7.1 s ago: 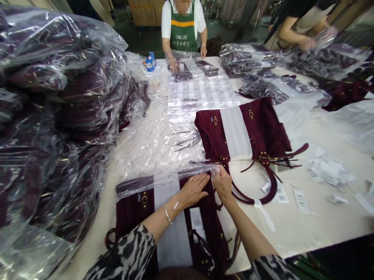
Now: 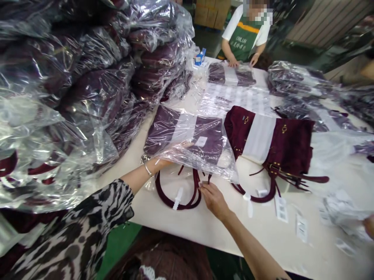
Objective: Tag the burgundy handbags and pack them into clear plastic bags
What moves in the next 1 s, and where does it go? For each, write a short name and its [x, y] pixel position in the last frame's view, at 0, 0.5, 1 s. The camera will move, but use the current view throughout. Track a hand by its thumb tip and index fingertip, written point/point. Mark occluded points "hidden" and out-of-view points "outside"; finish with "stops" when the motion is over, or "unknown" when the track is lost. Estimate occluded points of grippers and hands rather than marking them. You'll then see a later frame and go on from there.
clear plastic bag: [188, 145] [185, 144] [180, 141]
right hand: [205, 191]/[199, 189] [191, 168]/[191, 164] [180, 194]/[175, 194]

